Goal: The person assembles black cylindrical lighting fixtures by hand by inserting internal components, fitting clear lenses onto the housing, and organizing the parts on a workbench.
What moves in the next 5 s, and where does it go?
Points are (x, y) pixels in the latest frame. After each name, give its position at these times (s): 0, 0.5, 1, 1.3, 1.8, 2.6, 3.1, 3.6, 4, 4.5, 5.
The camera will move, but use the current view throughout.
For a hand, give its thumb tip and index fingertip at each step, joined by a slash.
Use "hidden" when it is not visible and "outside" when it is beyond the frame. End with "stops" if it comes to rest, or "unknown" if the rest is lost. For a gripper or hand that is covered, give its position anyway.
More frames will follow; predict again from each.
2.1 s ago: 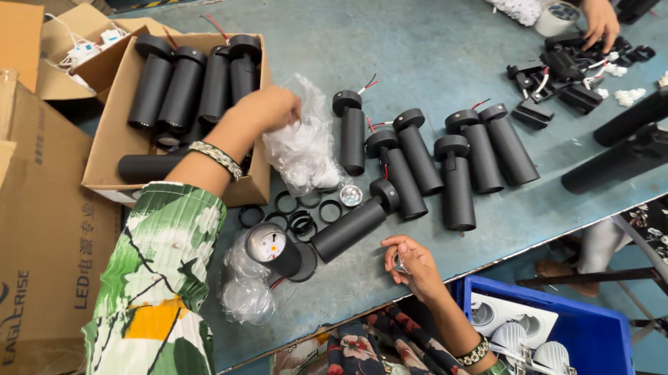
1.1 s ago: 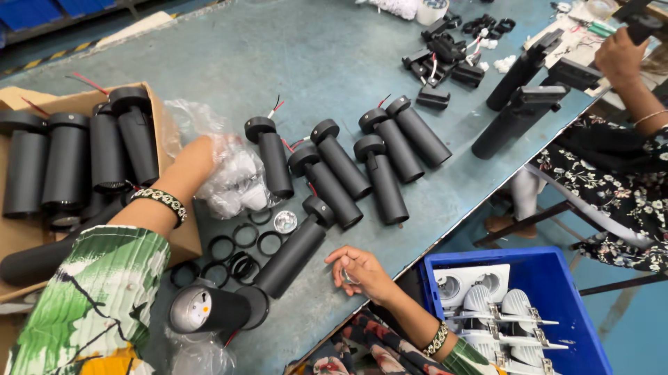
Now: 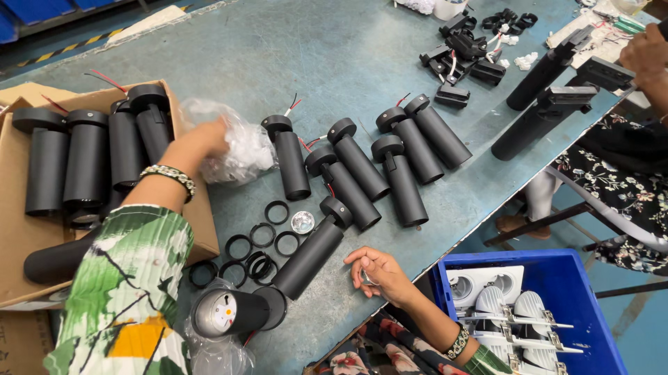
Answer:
clear plastic bag of white lenses: (230, 146) (229, 142) (213, 175) stops
small silver reflector cup: (369, 276) (371, 270) (364, 268) (335, 319) (320, 324) (336, 285) (326, 295) (321, 295) (331, 304) (349, 292) (349, 288)
small clear round lens: hidden hidden hidden hidden hidden (327, 313) (325, 295) (321, 294) (331, 303) (349, 292) (350, 288)
left hand: (224, 145)/(223, 120) (209, 136)/(207, 99) (343, 324)/(344, 304) (317, 315)/(326, 303) (305, 305)/(320, 294) (309, 290)/(327, 286) (320, 299)/(318, 288) (316, 299)/(308, 295) (325, 306)/(319, 308) (325, 353)/(317, 331) outside/(280, 372)
right hand: (364, 258)/(348, 264) (371, 250)/(352, 259) (358, 270)/(357, 267) (309, 322)/(320, 306) (298, 337)/(307, 311) (333, 301)/(330, 273) (330, 305)/(322, 279) (325, 290)/(314, 280) (332, 323)/(323, 289) (346, 310)/(341, 278) (347, 305)/(341, 275)

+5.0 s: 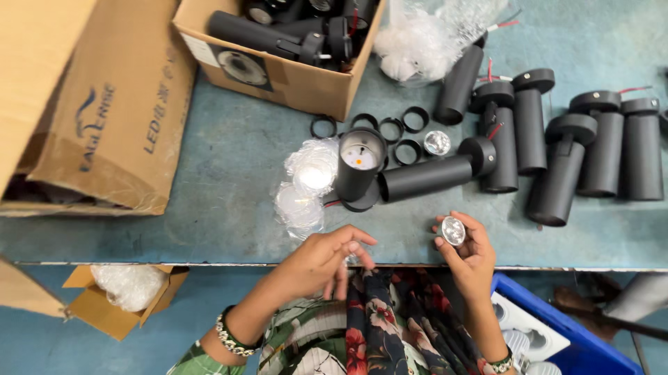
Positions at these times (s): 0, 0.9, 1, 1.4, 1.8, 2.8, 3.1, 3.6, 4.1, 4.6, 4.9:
small silver reflector cup: (452, 230) (452, 230) (453, 230) (455, 226) (457, 227) (492, 247) (508, 240) (555, 258) (515, 237) (509, 233) (505, 237)
black cylindrical light fixture: (433, 175) (433, 175) (433, 175) (433, 175) (433, 175) (459, 173) (491, 210) (496, 237) (497, 229) stops
small clear round lens: (453, 230) (454, 230) (454, 230) (456, 226) (458, 227) (500, 250) (518, 243) (557, 259) (515, 237) (509, 233) (505, 237)
left hand: (350, 246)/(366, 247) (332, 70)/(340, 60) (339, 65)/(345, 57) (345, 50)/(345, 46) (346, 38)/(350, 16) (426, 201)/(446, 168) (490, 233)/(514, 181) (494, 265)/(514, 209) (497, 262)/(502, 222) (494, 264)/(501, 222) (490, 267)/(497, 229)
right hand: (438, 241)/(452, 214) (439, 239)/(454, 212) (440, 241)/(454, 214) (440, 237)/(455, 210) (442, 239)/(458, 211) (490, 261)/(504, 233) (504, 256)/(523, 224) (530, 281)/(558, 233) (512, 271)/(528, 235) (506, 267)/(528, 246) (501, 265)/(529, 256)

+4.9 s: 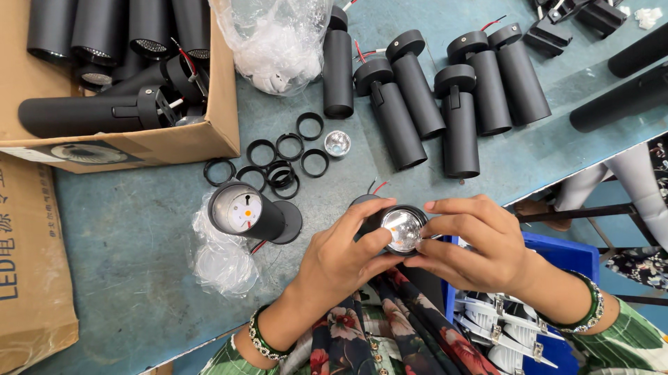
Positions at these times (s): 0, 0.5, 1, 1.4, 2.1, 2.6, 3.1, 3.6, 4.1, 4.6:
small silver reflector cup: (402, 230) (403, 232) (404, 229) (400, 227) (401, 228) (399, 229) (400, 227) (390, 213) (367, 224) (346, 233)
black cylindrical light fixture: (395, 224) (395, 226) (397, 225) (395, 223) (395, 223) (393, 223) (393, 223) (391, 218) (419, 214) (444, 179)
small clear round lens: (402, 230) (403, 232) (404, 229) (400, 227) (401, 228) (399, 229) (400, 227) (390, 213) (367, 225) (346, 236)
left hand: (402, 261)/(386, 230) (401, 260)/(392, 232) (398, 262)/(390, 225) (395, 259)/(385, 224) (394, 258)/(390, 223) (391, 262)/(389, 227) (396, 263)/(390, 222) (402, 258)/(383, 193) (335, 214)/(353, 207) (335, 225)/(347, 203)
right hand: (409, 257)/(425, 242) (408, 256)/(422, 241) (409, 261)/(422, 237) (403, 255)/(413, 237) (403, 256)/(408, 234) (401, 249)/(404, 231) (398, 253)/(403, 229) (374, 245)/(393, 189) (395, 240)/(363, 209) (415, 208)/(434, 154)

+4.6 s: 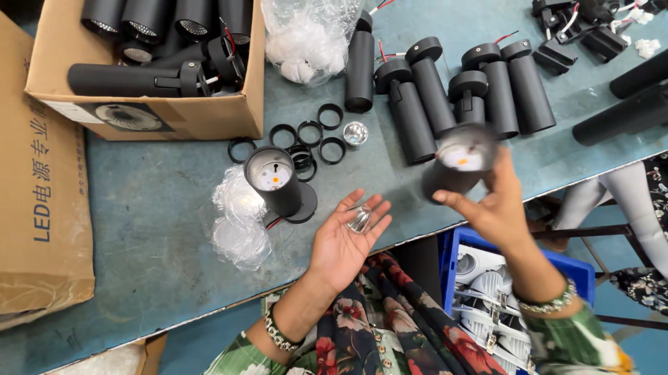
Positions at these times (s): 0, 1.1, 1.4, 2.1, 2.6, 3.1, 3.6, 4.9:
small silver reflector cup: (359, 220) (376, 235) (390, 246) (382, 247) (384, 255) (387, 241) (386, 237) (382, 234)
black cylindrical light fixture: (459, 167) (404, 160) stops
small clear round lens: (359, 222) (376, 235) (378, 238) (382, 247) (384, 255) (387, 241) (386, 237) (382, 234)
left hand: (350, 210)/(362, 192) (379, 249)/(385, 212) (394, 256)/(401, 212) (372, 253)/(372, 233) (378, 256)/(378, 238) (381, 243)/(383, 226) (387, 248)/(382, 221) (379, 248)/(379, 221)
right hand: (429, 195)/(451, 144) (420, 233)/(417, 214) (393, 253)/(384, 227) (393, 244)/(374, 229) (395, 258)/(380, 232) (391, 240)/(379, 226) (391, 234)/(382, 222) (413, 248)/(419, 238)

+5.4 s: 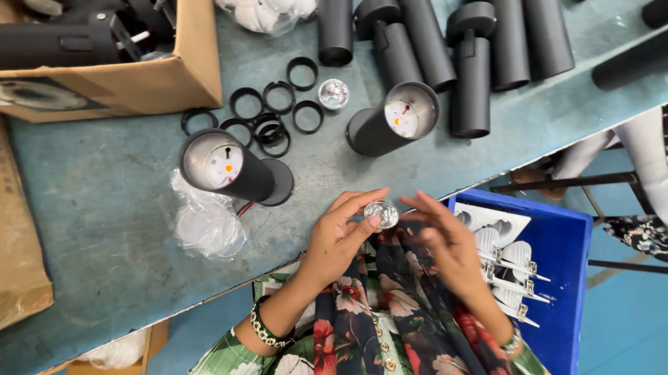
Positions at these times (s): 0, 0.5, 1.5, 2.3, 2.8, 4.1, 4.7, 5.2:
small silver reflector cup: (380, 216) (386, 220) (370, 226) (345, 214) (347, 204) (350, 211) (347, 210) (349, 221)
small clear round lens: (380, 216) (386, 220) (370, 226) (345, 214) (347, 204) (350, 211) (347, 210) (349, 221)
left hand: (379, 219)/(385, 192) (379, 223)/(390, 200) (359, 232)/(366, 211) (334, 214)/(335, 202) (331, 205)/(341, 186) (344, 216)/(348, 194) (336, 207)/(338, 194) (341, 214)/(340, 209)
right hand: (428, 230)/(420, 200) (395, 222)/(387, 194) (385, 226)/(374, 204) (361, 212)/(352, 197) (361, 204)/(349, 193) (357, 207)/(349, 199) (366, 211)/(358, 196) (368, 218)/(358, 207)

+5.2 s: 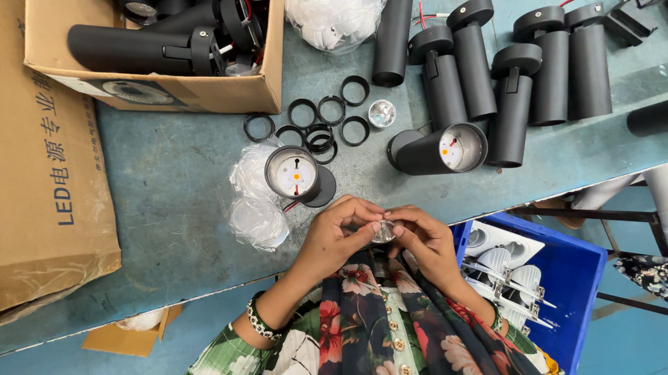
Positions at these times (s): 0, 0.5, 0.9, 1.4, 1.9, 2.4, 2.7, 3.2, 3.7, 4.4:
small silver reflector cup: (382, 231) (378, 221) (384, 224) (386, 224) (389, 226) (380, 231) (386, 228) (389, 218) (438, 178) (461, 213)
black cylindrical light fixture: (436, 150) (436, 150) (436, 150) (436, 150) (436, 150) (436, 150) (436, 150) (436, 150) (438, 146) (442, 209)
small clear round lens: (382, 231) (378, 221) (384, 224) (386, 224) (389, 226) (380, 231) (386, 228) (389, 218) (438, 178) (461, 213)
left hand: (377, 226)/(376, 221) (370, 213)/(371, 209) (376, 222)/(375, 211) (380, 224)/(380, 211) (388, 225)/(385, 214) (381, 213)/(377, 211) (390, 248)/(391, 209) (389, 238)/(390, 199) (431, 206)/(434, 171) (446, 245)/(461, 216)
right hand: (399, 230)/(389, 218) (386, 240)/(381, 207) (389, 233)/(383, 209) (397, 225)/(385, 208) (397, 219)/(383, 211) (395, 223)/(376, 213) (396, 221)/(382, 211) (418, 212)/(406, 195) (413, 172)/(446, 134) (418, 229)/(453, 185)

